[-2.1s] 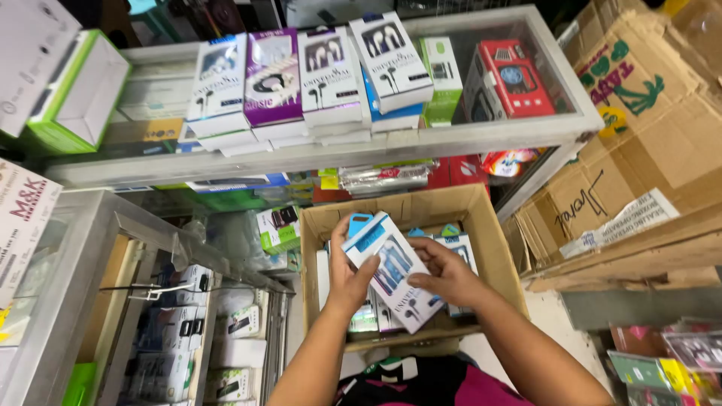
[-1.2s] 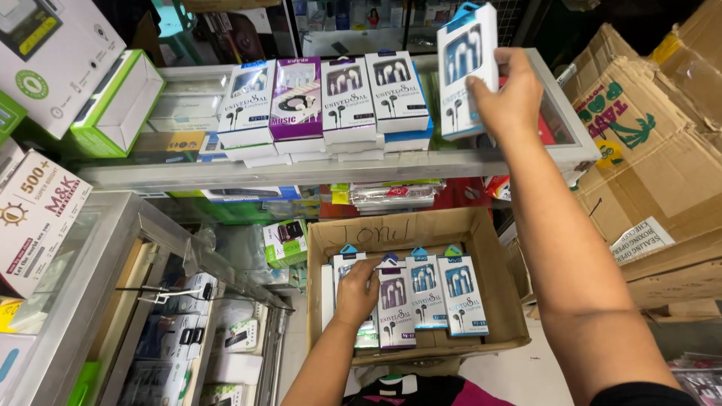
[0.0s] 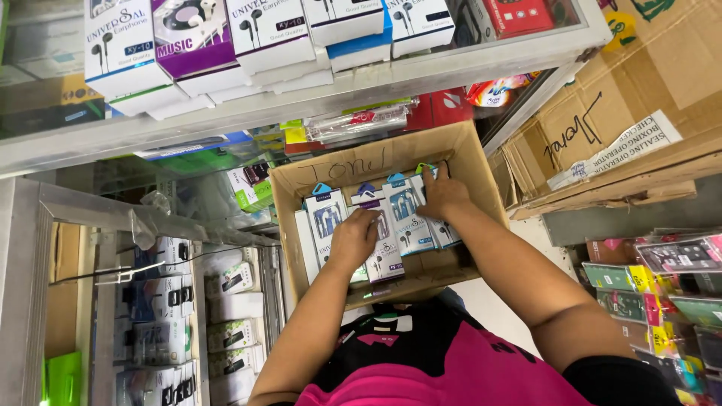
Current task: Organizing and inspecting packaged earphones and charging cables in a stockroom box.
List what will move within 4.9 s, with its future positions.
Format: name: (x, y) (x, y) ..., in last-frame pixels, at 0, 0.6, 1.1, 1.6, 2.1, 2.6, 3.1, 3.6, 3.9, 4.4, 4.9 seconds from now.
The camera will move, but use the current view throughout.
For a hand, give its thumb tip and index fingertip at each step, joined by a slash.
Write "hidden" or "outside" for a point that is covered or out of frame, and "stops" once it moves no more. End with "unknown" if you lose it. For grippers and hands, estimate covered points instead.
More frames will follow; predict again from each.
white earphone box with green hang tab: (439, 217) (403, 202) (410, 216) (410, 206) (413, 201) (402, 203) (402, 207) (408, 215) (409, 219) (405, 224) (406, 214)
left hand: (373, 226)/(378, 214) (420, 222)/(395, 182) (388, 237)/(402, 206) (384, 232)/(392, 210) (390, 227)/(396, 207) (382, 224)/(387, 199) (383, 228)/(391, 209) (383, 232)/(393, 213) (384, 234)/(395, 213) (381, 246)/(393, 219) (400, 248)/(386, 184)
right hand: (418, 214)/(428, 165) (402, 198)/(404, 158) (422, 190)/(425, 172) (420, 209)/(434, 187) (424, 201)/(435, 179) (420, 202)/(435, 185) (439, 194)/(448, 199) (436, 204)/(431, 198) (436, 207)/(437, 202) (449, 175)/(450, 177) (456, 162)/(456, 168)

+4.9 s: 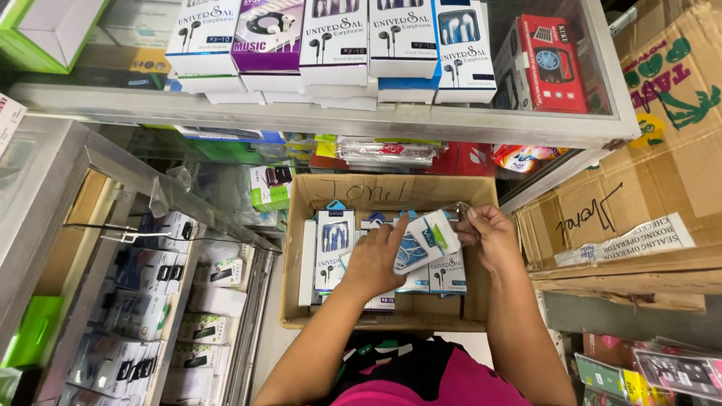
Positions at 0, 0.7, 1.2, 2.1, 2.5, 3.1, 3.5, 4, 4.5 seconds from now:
white earphone box with green hang tab: (415, 246) (422, 243) (357, 252) (399, 270) (399, 270) (399, 270) (399, 270) (401, 263) (396, 286)
white earphones in clear plastic tray: (453, 214) (473, 212) (480, 212) (411, 203) (413, 202) (430, 211) (435, 205) (497, 197) (497, 193)
left hand: (400, 278)/(403, 214) (407, 280)/(405, 212) (361, 290)/(345, 224) (410, 224)/(408, 208) (409, 227)/(410, 214) (417, 237)/(415, 214) (425, 236)/(420, 210) (409, 278)/(402, 232) (411, 296)/(417, 260)
right hand: (473, 211)/(472, 217) (476, 207)/(475, 202) (516, 198)/(511, 198) (416, 249)/(420, 224) (418, 239)/(416, 224) (430, 246)/(442, 207) (439, 244)/(444, 209) (489, 223)/(502, 203) (482, 227)/(496, 210)

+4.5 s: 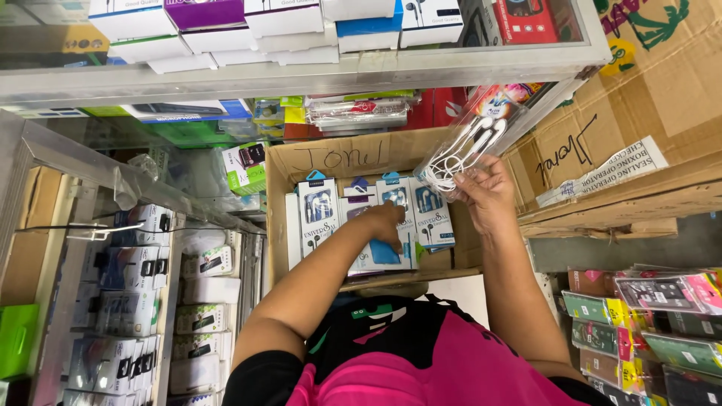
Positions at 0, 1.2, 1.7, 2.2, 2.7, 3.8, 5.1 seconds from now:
white earphone box with green hang tab: (384, 248) (417, 209) (417, 206) (376, 209) (423, 214) (395, 232) (381, 237)
white earphones in clear plastic tray: (472, 138) (458, 134) (520, 126) (471, 144) (481, 145) (462, 172) (415, 189)
left hand: (399, 255)/(402, 220) (392, 221)/(421, 207) (391, 223)/(413, 211) (405, 224)/(423, 217) (398, 229)/(423, 222) (405, 226)/(399, 196) (390, 217)/(391, 209)
right hand: (460, 175)/(473, 156) (441, 175)/(461, 128) (486, 169)/(510, 122) (464, 188)/(463, 149) (460, 186)/(472, 146) (449, 209)/(443, 184) (441, 200)/(438, 179)

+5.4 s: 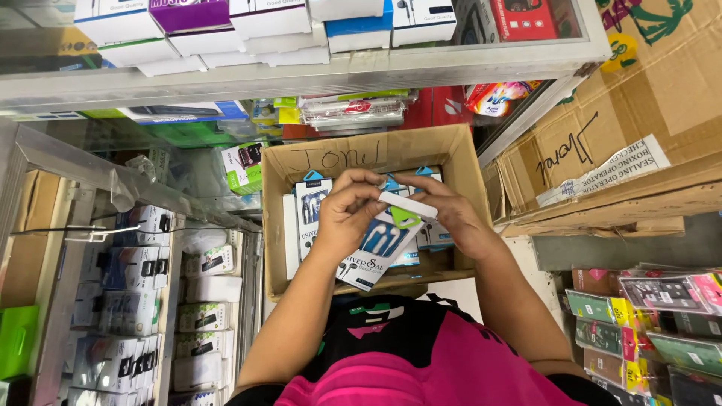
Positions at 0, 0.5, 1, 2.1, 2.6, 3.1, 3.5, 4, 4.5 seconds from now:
white earphone box with green hang tab: (380, 240) (406, 201) (390, 188) (378, 204) (379, 204) (379, 203) (380, 203) (380, 205) (386, 202)
left hand: (384, 207)/(382, 198) (416, 230)/(389, 168) (391, 211)/(364, 163) (366, 206)/(378, 189) (369, 200)/(371, 190) (365, 199)/(368, 194) (365, 199)/(369, 196) (362, 196)/(365, 194) (396, 219)/(380, 177)
right hand: (430, 212)/(403, 209) (406, 200)/(428, 174) (409, 198)/(420, 183) (395, 190)/(390, 179) (393, 194)/(391, 185) (400, 196)/(392, 185) (400, 203)/(391, 188) (398, 204)/(387, 189) (395, 199)/(392, 184)

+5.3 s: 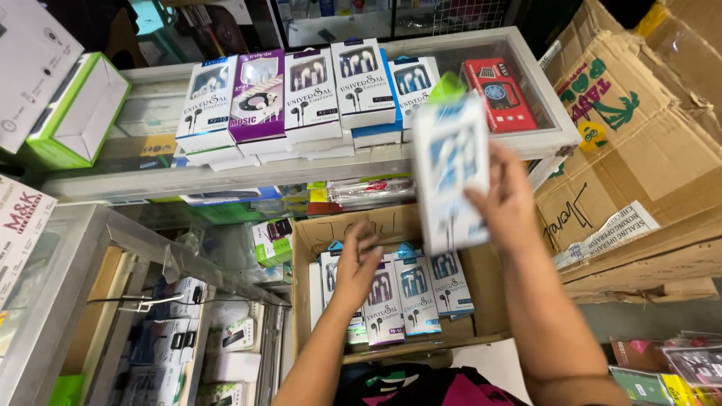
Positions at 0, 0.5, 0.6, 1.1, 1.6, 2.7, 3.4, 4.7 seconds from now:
white earphone box with green hang tab: (452, 171) (419, 85) (424, 89) (421, 99) stops
white earphone box with blue hang tab: (449, 282) (449, 282) (449, 282) (449, 282) (471, 279) (394, 272) (412, 272) (414, 279)
left hand: (380, 250)/(365, 222) (381, 277)/(381, 266) (382, 283)/(382, 272) (402, 293)/(402, 275) (456, 266)/(433, 244) (395, 263)/(373, 240) (394, 282)/(391, 257) (387, 284)/(400, 252)
right hand: (463, 193)/(485, 144) (423, 78)/(440, 77) (439, 67)/(449, 67) (450, 295)/(442, 275) (464, 261)/(467, 255) (413, 285)/(427, 266) (417, 305)/(427, 248) (425, 307)/(429, 252)

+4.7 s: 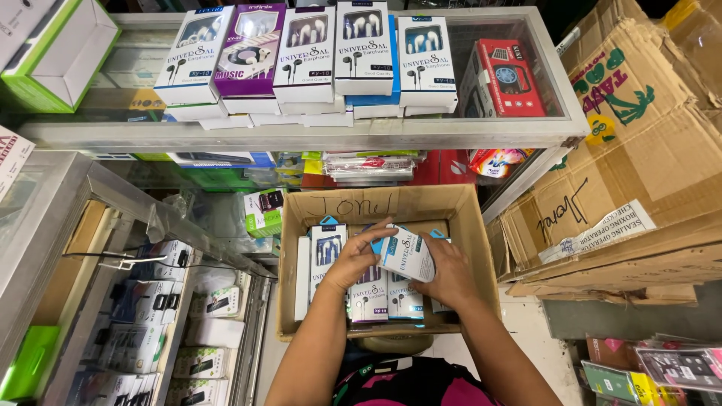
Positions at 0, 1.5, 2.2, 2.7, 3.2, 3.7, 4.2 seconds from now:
white earphone box with blue hang tab: (405, 254) (402, 256) (426, 258) (423, 276) (425, 274) (424, 277) (423, 282)
left hand: (378, 263)/(394, 232) (373, 254)/(380, 230) (380, 253)/(378, 242) (379, 271)/(388, 258) stops
right hand: (414, 289)/(423, 234) (415, 286)/(420, 234) (434, 273)/(433, 252) (431, 286)/(426, 261) (435, 284)/(432, 257) (434, 285)/(428, 260) (437, 289)/(434, 262)

